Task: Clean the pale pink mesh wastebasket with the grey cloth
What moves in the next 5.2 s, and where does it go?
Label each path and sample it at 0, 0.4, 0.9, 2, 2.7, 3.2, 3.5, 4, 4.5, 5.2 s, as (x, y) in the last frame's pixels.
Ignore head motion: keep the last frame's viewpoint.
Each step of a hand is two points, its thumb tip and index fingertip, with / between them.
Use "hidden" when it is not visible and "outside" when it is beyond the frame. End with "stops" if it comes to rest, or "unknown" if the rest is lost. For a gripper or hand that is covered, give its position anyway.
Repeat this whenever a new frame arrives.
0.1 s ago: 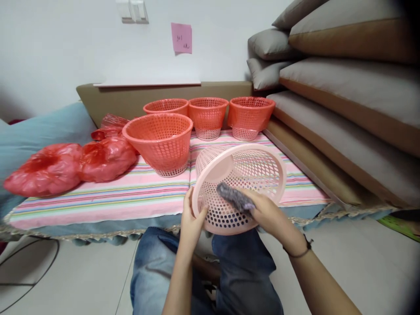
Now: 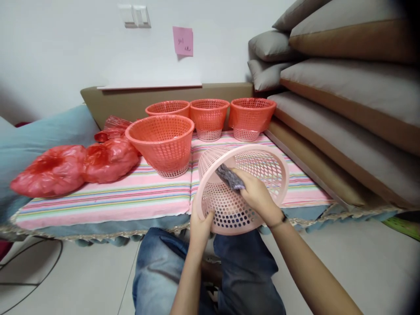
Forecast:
pale pink mesh wastebasket: (241, 188) (239, 189) (243, 189) (239, 188) (239, 187) (243, 189) (240, 189) (233, 189) stops
grey cloth: (230, 177) (225, 181) (226, 183) (244, 209) (227, 176) (228, 180) (232, 201) (275, 230) (224, 175) (216, 176)
left hand: (213, 207)/(200, 190) (210, 212)/(201, 192) (210, 208)/(204, 192) (205, 201)/(197, 184) (208, 204)/(201, 190) (209, 203)/(204, 190) (206, 206)/(199, 192) (195, 199)/(196, 182) (200, 203)/(190, 189) (198, 202)/(191, 189)
right hand: (240, 188)/(227, 171) (222, 191)/(212, 183) (217, 190)/(215, 182) (261, 219)/(240, 202) (215, 187)/(217, 181) (215, 183)/(217, 178) (217, 200)/(221, 202) (249, 236)/(252, 238) (215, 179)/(213, 174) (211, 187)/(207, 179)

